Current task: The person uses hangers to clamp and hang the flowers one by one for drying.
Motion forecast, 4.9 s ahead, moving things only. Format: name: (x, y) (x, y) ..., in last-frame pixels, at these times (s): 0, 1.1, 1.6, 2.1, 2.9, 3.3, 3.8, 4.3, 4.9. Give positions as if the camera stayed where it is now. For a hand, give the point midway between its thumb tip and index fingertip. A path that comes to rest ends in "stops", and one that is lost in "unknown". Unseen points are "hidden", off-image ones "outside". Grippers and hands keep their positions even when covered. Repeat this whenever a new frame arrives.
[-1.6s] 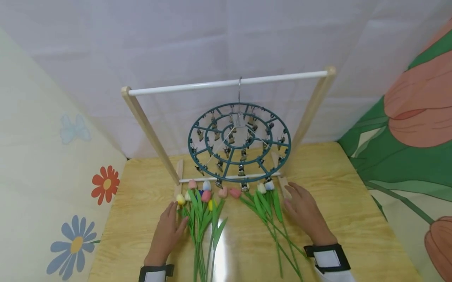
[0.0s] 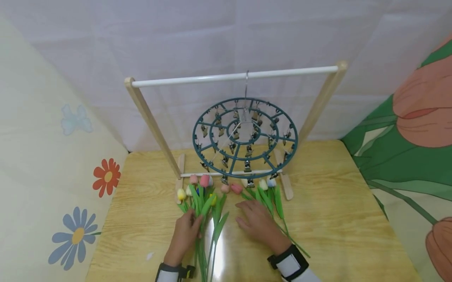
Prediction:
deep pink tulip: (200, 214) (199, 200) (193, 204) (190, 208) (185, 202) (176, 188) (185, 182) (193, 180) (204, 183)
left hand: (211, 218) (203, 203) (221, 211) (206, 210) (197, 202) (195, 194) (203, 187) (210, 181) (219, 184)
right hand: (246, 212) (236, 228) (243, 217) (247, 208) (249, 195) (238, 182) (231, 177) stops

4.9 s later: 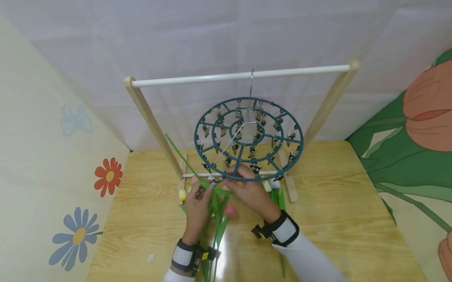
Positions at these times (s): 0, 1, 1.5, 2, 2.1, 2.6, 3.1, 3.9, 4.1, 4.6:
deep pink tulip: (206, 186) (202, 178) stops
light blue tulip: (204, 207) (204, 207) (204, 207) (204, 207) (204, 207) (204, 207) (194, 201) (182, 197) (177, 198) (173, 201)
left hand: (221, 185) (231, 186) (231, 184) (231, 184) (231, 183) (223, 191) (209, 203) (193, 201) (189, 199) (186, 203)
right hand: (233, 180) (229, 180) (229, 179) (229, 178) (230, 182) (253, 192) (265, 192) (249, 203) (245, 209) (228, 200)

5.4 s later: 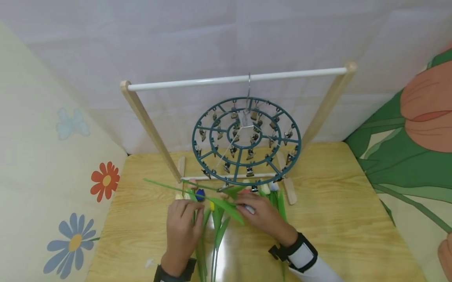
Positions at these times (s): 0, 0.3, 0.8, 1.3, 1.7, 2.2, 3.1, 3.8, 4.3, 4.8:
light blue tulip: (206, 197) (206, 192) (199, 193) (193, 191) (192, 187) (202, 189) (207, 195) (211, 198) (216, 196) (220, 193)
left hand: (211, 206) (220, 201) (223, 200) (213, 199) (211, 198) (221, 200) (223, 203) (230, 207) (234, 203) (234, 197)
right hand: (245, 207) (244, 205) (235, 207) (243, 189) (235, 187) (236, 186) (257, 205) (256, 187) (253, 187) (243, 194)

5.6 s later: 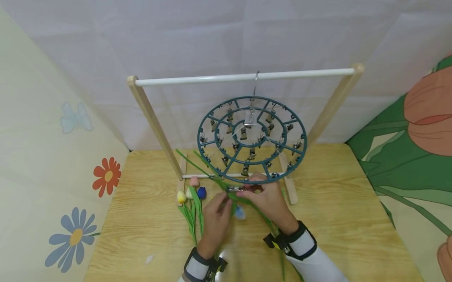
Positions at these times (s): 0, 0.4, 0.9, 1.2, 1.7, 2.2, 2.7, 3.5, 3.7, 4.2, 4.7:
light blue tulip: (226, 192) (227, 192) (218, 190) (210, 188) (204, 182) (209, 172) stops
light blue tulip: (287, 218) (287, 218) (287, 218) (287, 218) (287, 218) (289, 220) (286, 212) (285, 215) (271, 214) (256, 211) (238, 205)
left hand: (242, 197) (243, 195) (235, 196) (226, 194) (220, 189) (219, 188) (226, 197) (251, 208) (263, 213) (253, 212) (231, 203)
right hand: (249, 193) (248, 193) (261, 205) (278, 206) (296, 201) (294, 213) (293, 209) (281, 207) (278, 206) (275, 206) (282, 204)

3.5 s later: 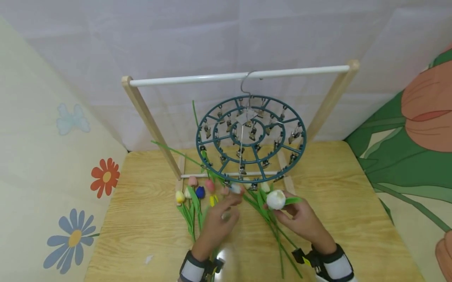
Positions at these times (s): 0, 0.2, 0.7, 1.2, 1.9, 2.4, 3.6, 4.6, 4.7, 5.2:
light blue tulip: (279, 211) (265, 209) (250, 208) (233, 202) (224, 196) (211, 194) (214, 189) (218, 192) (218, 192) (221, 188)
left hand: (249, 206) (261, 212) (251, 210) (229, 202) (227, 202) (232, 195) (231, 192) (235, 192) (235, 192) (229, 194)
right hand: (279, 205) (276, 204) (273, 204) (280, 202) (265, 207) (249, 207) (233, 181) (234, 185) stops

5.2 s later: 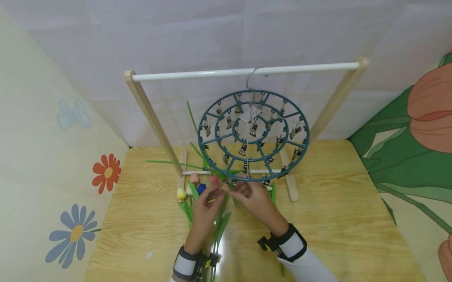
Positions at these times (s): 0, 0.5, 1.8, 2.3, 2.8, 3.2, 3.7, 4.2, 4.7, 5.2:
light blue tulip: (224, 186) (233, 185) stops
cream white tulip: (278, 223) (278, 223) (280, 216) (257, 214) (240, 211) (235, 208) (230, 196) (225, 192) (226, 187) (231, 187)
left hand: (231, 192) (227, 205) (252, 217) (259, 222) (236, 216) (226, 208) (243, 205) (237, 194) (239, 194) (246, 195)
right hand: (240, 185) (265, 197) (293, 197) (285, 199) (289, 193) (283, 205) (275, 201) (261, 202) (275, 181) (271, 186)

